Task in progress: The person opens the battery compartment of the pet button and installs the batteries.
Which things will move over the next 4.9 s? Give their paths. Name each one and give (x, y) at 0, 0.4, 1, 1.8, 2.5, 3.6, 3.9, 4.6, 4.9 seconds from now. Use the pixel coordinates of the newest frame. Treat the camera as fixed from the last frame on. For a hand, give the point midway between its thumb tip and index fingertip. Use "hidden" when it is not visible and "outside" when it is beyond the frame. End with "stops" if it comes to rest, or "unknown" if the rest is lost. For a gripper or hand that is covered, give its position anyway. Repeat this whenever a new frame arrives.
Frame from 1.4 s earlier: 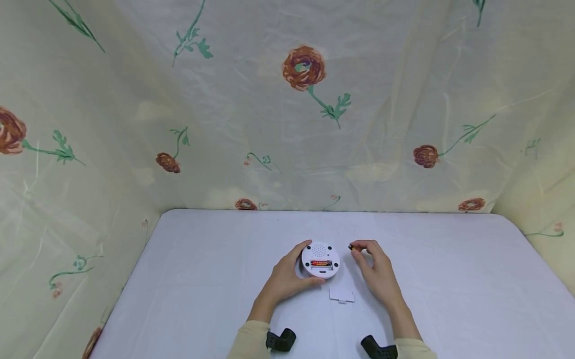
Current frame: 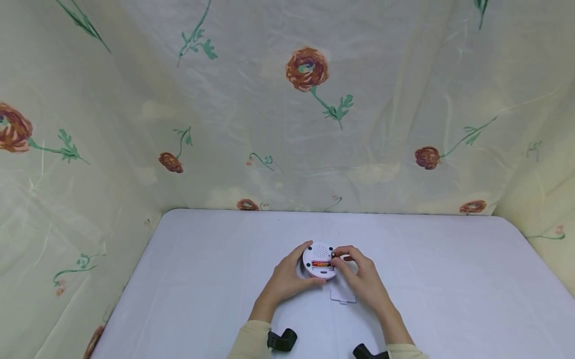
orange and black battery: (341, 257) (338, 258) (332, 262) (325, 268) stops
right hand: (340, 251) (336, 253) (332, 257) (330, 251) stops

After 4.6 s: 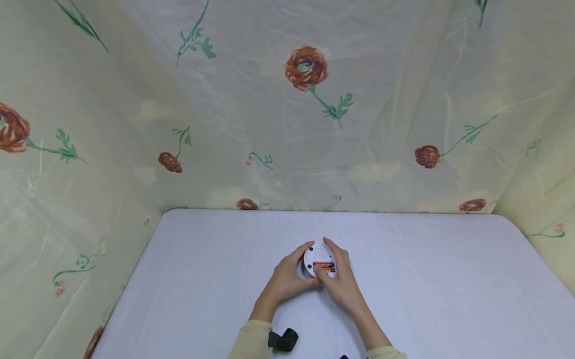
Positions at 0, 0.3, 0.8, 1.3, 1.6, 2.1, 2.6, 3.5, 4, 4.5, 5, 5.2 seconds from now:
white battery cover: (341, 294) (341, 294) (341, 294) (341, 294) (344, 293) (346, 295) (347, 288) (341, 277) (334, 275) (330, 271) (327, 268) (326, 268)
right hand: (328, 247) (330, 247) (348, 242) (346, 272) (346, 291) (348, 289) (348, 283) (342, 273) (336, 271) (332, 268) stops

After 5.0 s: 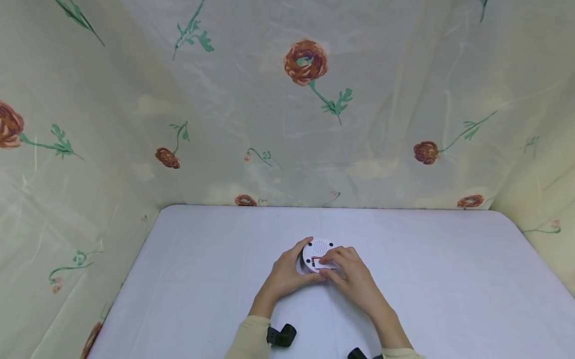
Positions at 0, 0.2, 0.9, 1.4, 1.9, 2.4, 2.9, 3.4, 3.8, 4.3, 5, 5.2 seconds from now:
white battery cover: (326, 264) (325, 264) (323, 263) (322, 262) (323, 261) (321, 266) (321, 266) (321, 266) (321, 266) (321, 266) (317, 255) hidden
right hand: (329, 261) (329, 261) (328, 262) (328, 260) (329, 256) (337, 248) (336, 249) (336, 249) (336, 249) (337, 248) (337, 254) (335, 257)

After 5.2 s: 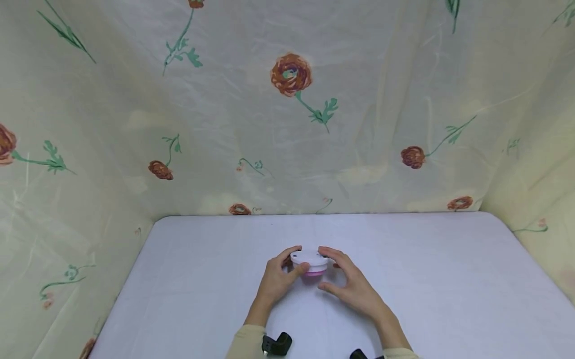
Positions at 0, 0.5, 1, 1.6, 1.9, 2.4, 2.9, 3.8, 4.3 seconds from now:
right hand: (328, 262) (329, 262) (329, 258) (330, 257) (330, 256) (332, 255) (328, 259) (336, 254) (336, 256)

